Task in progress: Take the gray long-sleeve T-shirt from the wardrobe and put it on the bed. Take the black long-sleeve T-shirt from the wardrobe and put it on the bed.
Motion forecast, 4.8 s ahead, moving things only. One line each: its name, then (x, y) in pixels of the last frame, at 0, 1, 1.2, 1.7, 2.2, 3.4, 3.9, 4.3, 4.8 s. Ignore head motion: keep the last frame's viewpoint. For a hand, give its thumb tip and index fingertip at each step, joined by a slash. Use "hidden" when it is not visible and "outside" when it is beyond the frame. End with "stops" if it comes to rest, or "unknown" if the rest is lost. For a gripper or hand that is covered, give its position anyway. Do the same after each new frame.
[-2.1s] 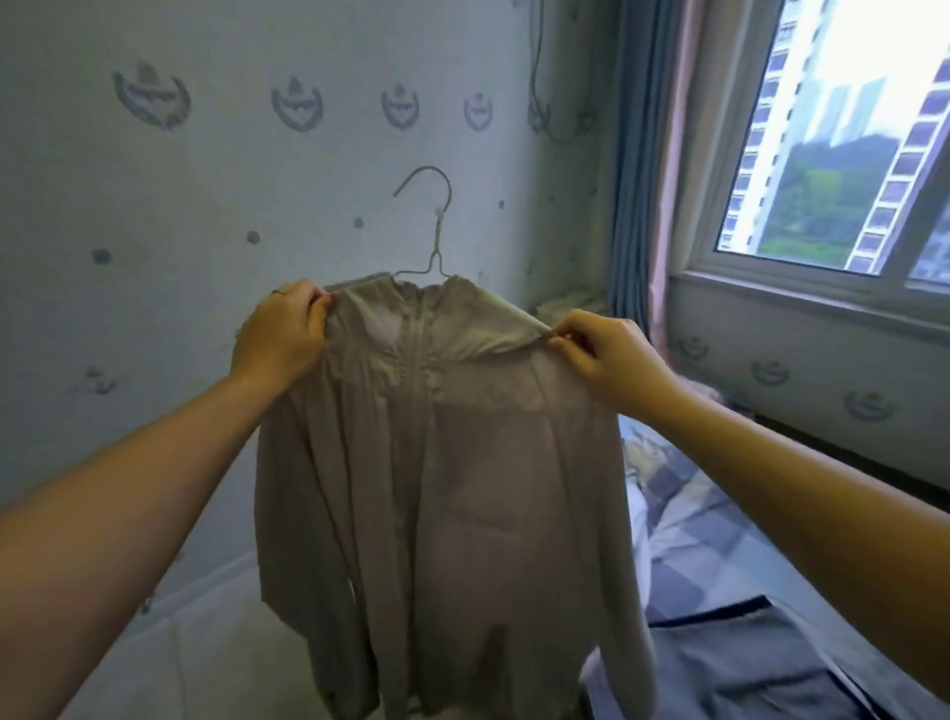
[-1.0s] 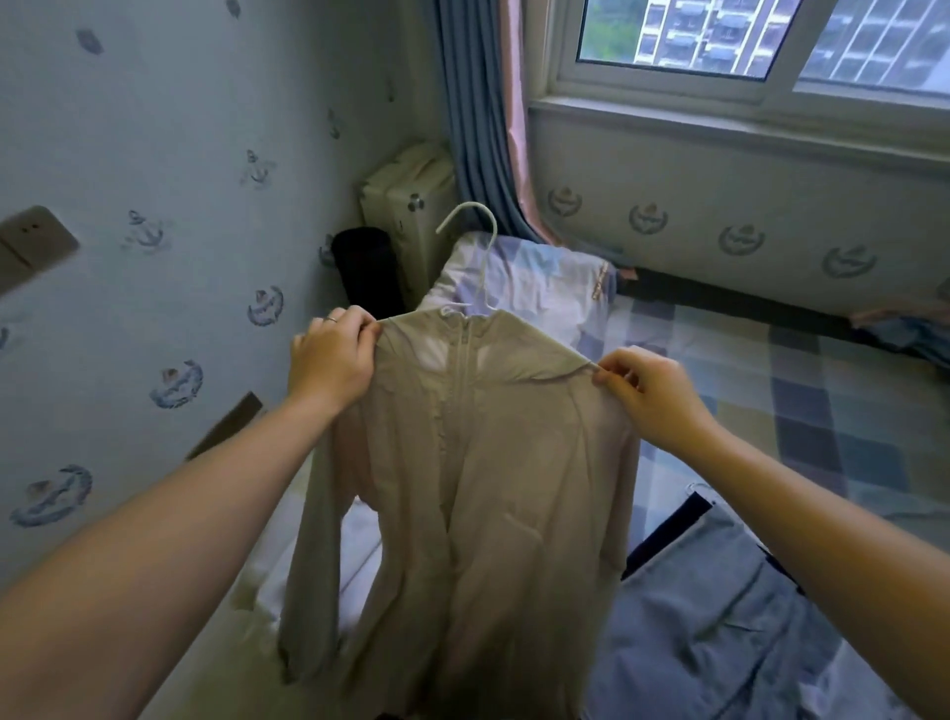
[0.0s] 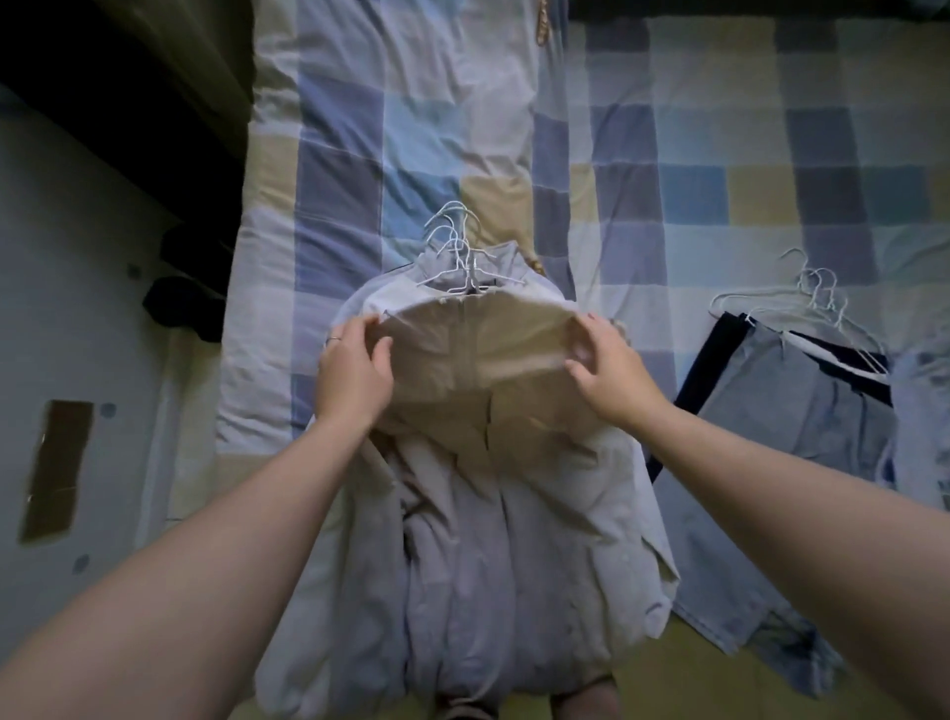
light gray long-sleeve top on hanger: (475, 475) (554, 499) stops
left hand: (383, 341)/(375, 323) (891, 645)/(874, 528) outside outside unknown
right hand: (566, 361)/(576, 318) outside outside outside unknown

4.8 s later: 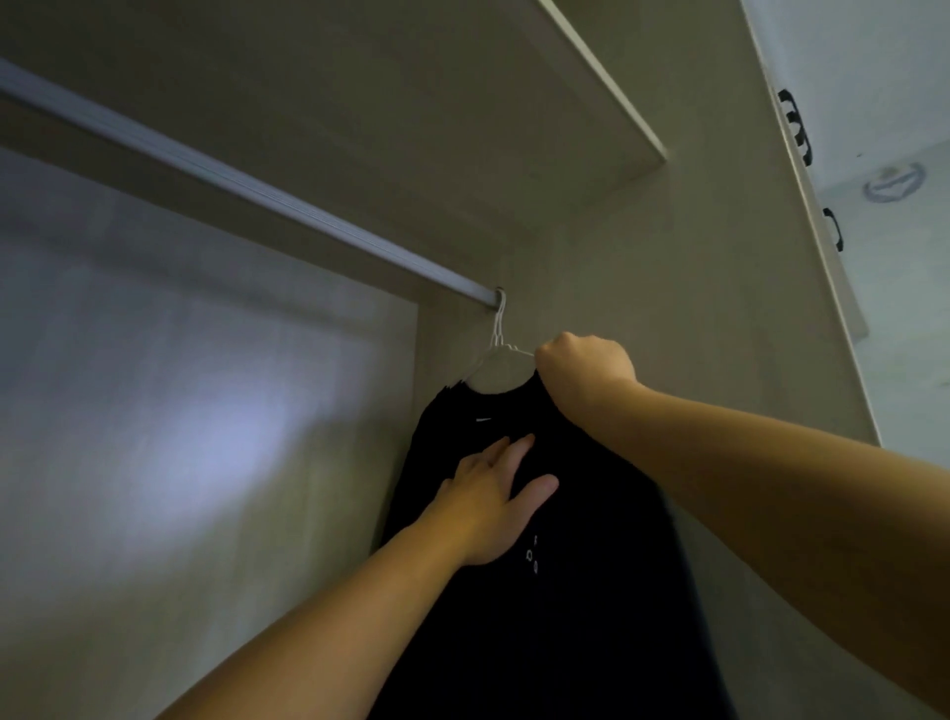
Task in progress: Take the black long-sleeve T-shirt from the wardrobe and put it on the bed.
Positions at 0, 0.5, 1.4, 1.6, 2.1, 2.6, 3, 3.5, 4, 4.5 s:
black long-sleeve T-shirt on hanger: (542, 579) (526, 572) (866, 613) outside hidden hidden hidden hidden hidden hidden
left hand: (550, 473)/(530, 431) (533, 461)/(514, 418) (661, 359)/(600, 315) (931, 332)/(826, 290) unknown
right hand: (563, 363)/(556, 372) (534, 347)/(535, 345) outside/(945, 246) outside unknown

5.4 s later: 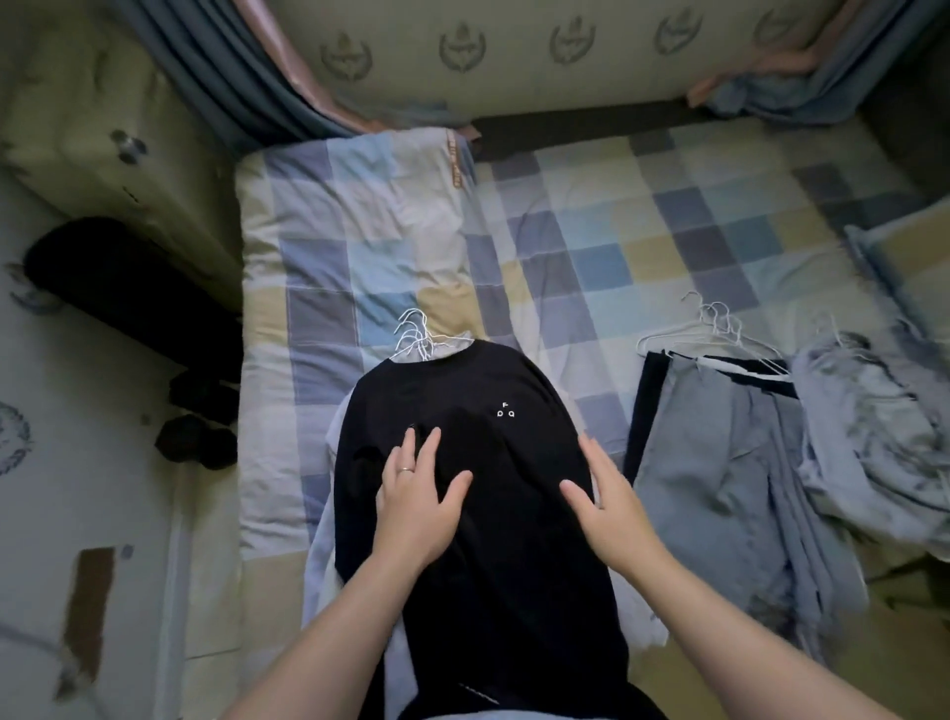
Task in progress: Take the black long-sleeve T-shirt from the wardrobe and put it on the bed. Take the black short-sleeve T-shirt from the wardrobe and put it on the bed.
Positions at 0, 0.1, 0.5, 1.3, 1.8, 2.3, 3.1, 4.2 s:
left hand: (464, 469)/(435, 424) (500, 476)/(472, 427) (784, 556)/(762, 475) outside unknown
right hand: (564, 479)/(578, 432) (593, 491)/(611, 441) (863, 610)/(910, 558) unknown

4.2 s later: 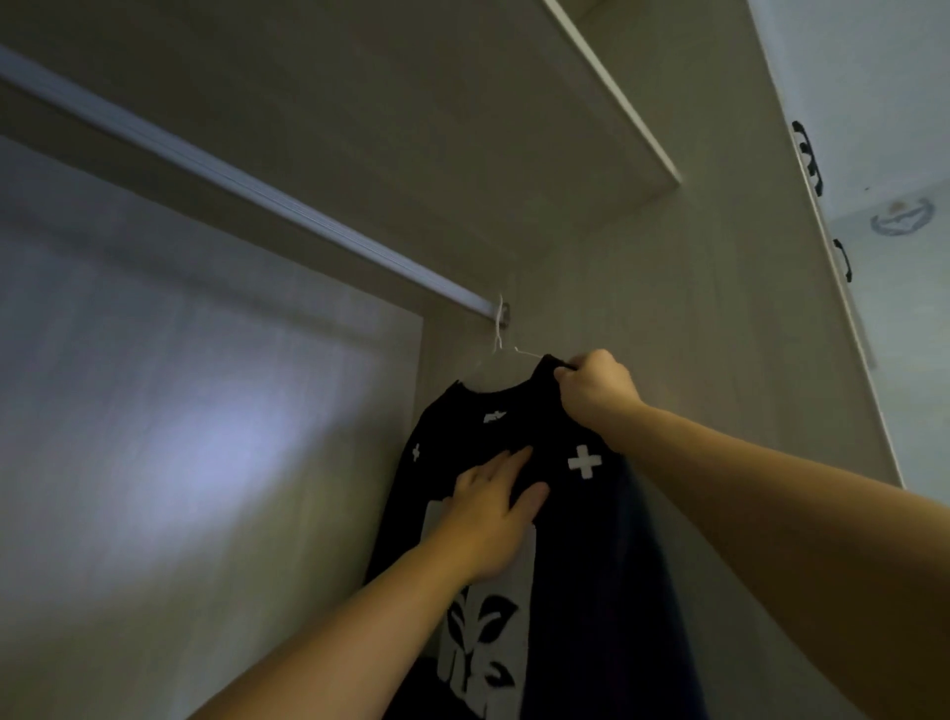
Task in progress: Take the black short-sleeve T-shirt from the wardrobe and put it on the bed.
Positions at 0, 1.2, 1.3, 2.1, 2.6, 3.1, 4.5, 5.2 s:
left hand: (542, 480)/(528, 441) outside outside unknown

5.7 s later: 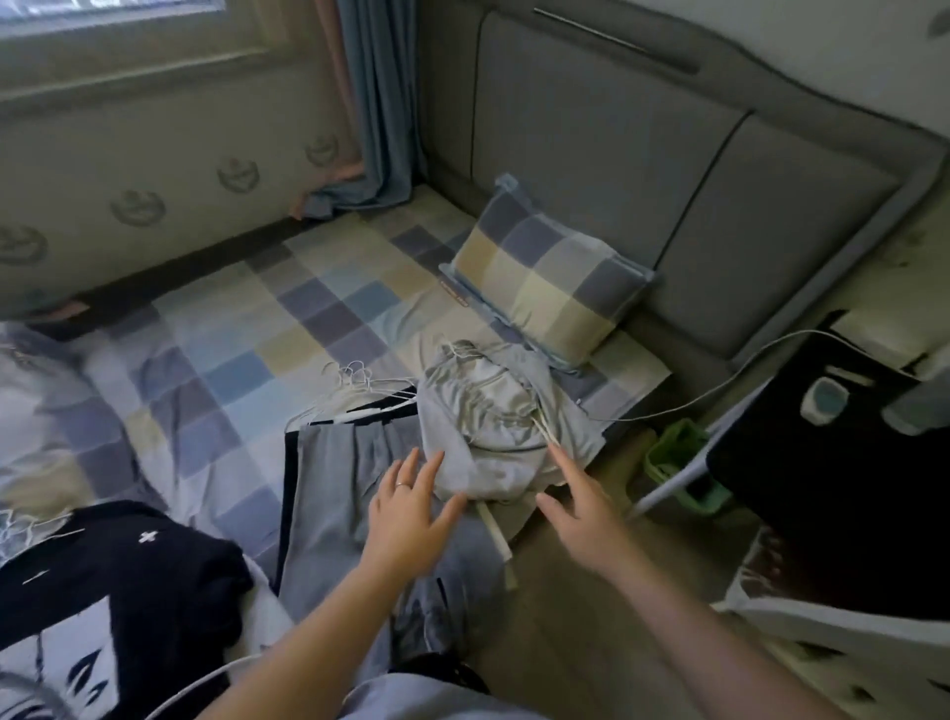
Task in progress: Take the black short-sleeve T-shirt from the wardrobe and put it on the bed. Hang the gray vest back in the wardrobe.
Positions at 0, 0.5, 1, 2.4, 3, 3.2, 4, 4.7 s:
gray garment with white drawstring on hanger: (494, 419) (494, 419) (494, 419) (512, 391) (621, 461) (683, 553) hidden hidden
left hand: (461, 488)/(439, 445) (500, 356)/(479, 336) (475, 369)/(457, 362) (482, 339)/(470, 348) (603, 377)/(580, 380) (675, 454)/(657, 450) unknown
right hand: (536, 490)/(547, 438) (566, 361)/(572, 330) (540, 351)/(537, 334) (569, 344)/(569, 348) (711, 470)/(706, 478) (786, 608)/(787, 630) unknown

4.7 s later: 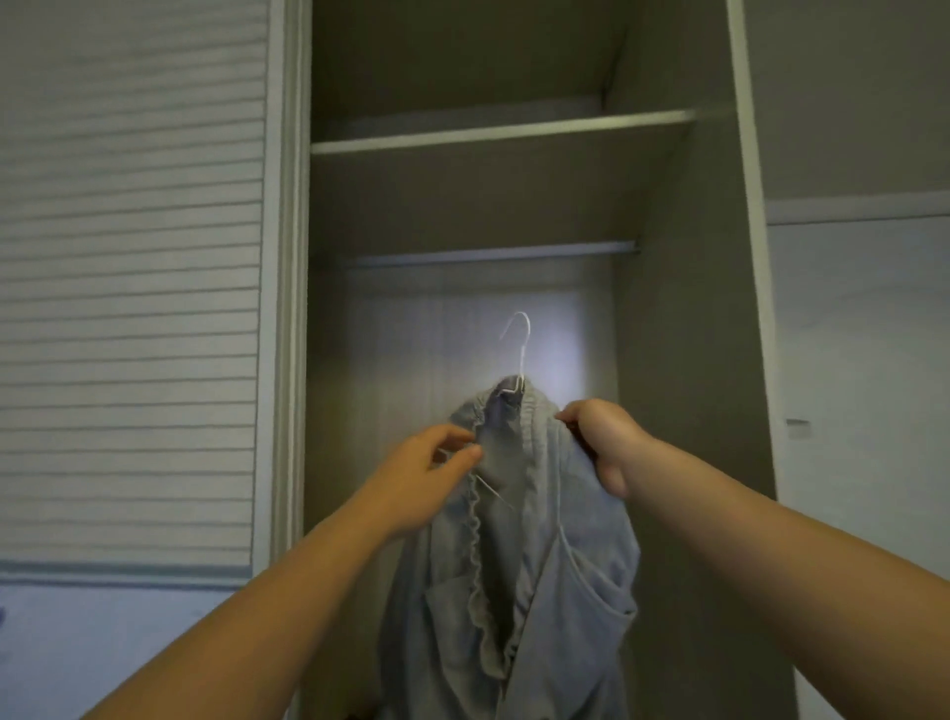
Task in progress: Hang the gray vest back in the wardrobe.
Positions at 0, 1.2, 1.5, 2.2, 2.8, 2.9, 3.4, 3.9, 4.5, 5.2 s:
gray garment with white drawstring on hanger: (512, 564) (433, 369) (397, 377) (344, 386) (388, 376) (388, 376) hidden hidden hidden hidden
left hand: (478, 452)/(479, 440) (398, 278)/(394, 291) (375, 302)/(373, 310) (330, 321)/(326, 302) (283, 321)/(268, 262) (212, 339)/(193, 268) unknown
right hand: (556, 424)/(545, 430) (427, 299)/(430, 262) (390, 322)/(392, 284) (343, 319)/(348, 289) (304, 316)/(319, 267) (253, 336)/(268, 276) unknown

